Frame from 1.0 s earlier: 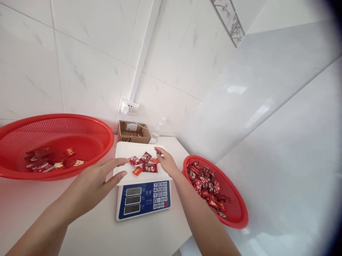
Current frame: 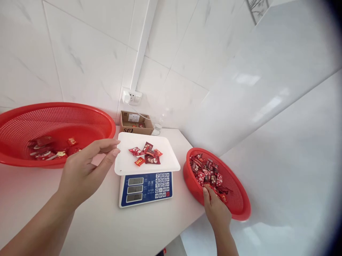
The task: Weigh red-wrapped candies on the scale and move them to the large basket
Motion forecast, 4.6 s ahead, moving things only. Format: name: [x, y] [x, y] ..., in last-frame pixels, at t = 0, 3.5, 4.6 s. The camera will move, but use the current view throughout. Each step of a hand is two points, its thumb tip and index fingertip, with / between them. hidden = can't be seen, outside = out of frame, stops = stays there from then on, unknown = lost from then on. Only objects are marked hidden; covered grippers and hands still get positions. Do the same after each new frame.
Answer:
small orange-red candy: hidden [203, 162] [150, 169]
left hand: [116, 149]/[116, 144] [118, 155]/[119, 150] [126, 157]/[127, 153]
right hand: [205, 189]/[205, 187] [198, 165]/[197, 162] [202, 188]/[202, 186]

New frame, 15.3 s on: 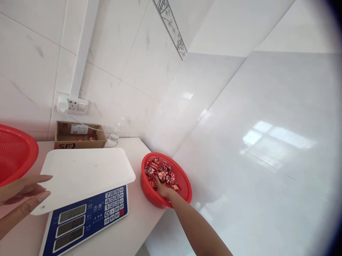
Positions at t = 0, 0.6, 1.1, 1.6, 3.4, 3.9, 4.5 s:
red candy with white label: hidden hidden [87, 167] [57, 182] stops
red candy with white dots: hidden hidden [115, 155] [115, 159] [92, 173] stops
red candy with yellow label: hidden hidden hidden hidden [163, 176] [142, 152] [96, 160]
right hand: [152, 196]/[156, 176] [162, 173]/[162, 169] [109, 155]/[112, 156] [115, 162]/[114, 156] [159, 178]/[160, 179] [137, 157]/[138, 156] [108, 160]/[107, 153]

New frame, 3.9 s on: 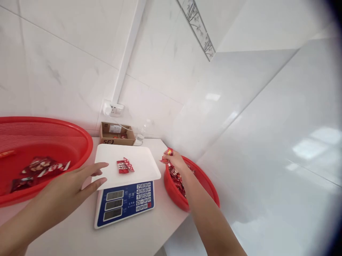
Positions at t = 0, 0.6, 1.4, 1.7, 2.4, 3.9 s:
red candy with yellow label: [168, 152] [130, 155] stops
red patterned candy packet: hidden [143, 160] [143, 164] [143, 165] [138, 170] hidden
right hand: [163, 156]/[163, 156] [139, 156]/[138, 150] [143, 157]/[139, 152] [144, 158]/[139, 152] [133, 162]/[132, 159] [123, 171]/[122, 160]

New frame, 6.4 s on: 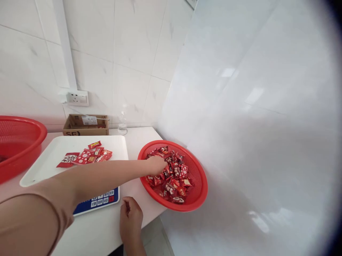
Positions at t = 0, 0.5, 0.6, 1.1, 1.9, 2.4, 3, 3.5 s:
small orange-red candy: hidden [149, 149] [127, 143] [73, 147] [48, 148] [76, 148] [79, 149] [83, 150]
left hand: [166, 173]/[166, 168] [148, 151]/[149, 147] [126, 142]/[126, 139] [76, 145]/[78, 143] [25, 167]/[46, 156] [81, 150]/[82, 145] [99, 155]/[107, 150] [33, 148]/[54, 147]
right hand: [125, 203]/[119, 202] [124, 205]/[118, 205] [123, 205]/[118, 206] [123, 203]/[125, 200] [123, 199]/[127, 197] [121, 203]/[123, 201] [120, 203]/[122, 202] [124, 197]/[128, 195]

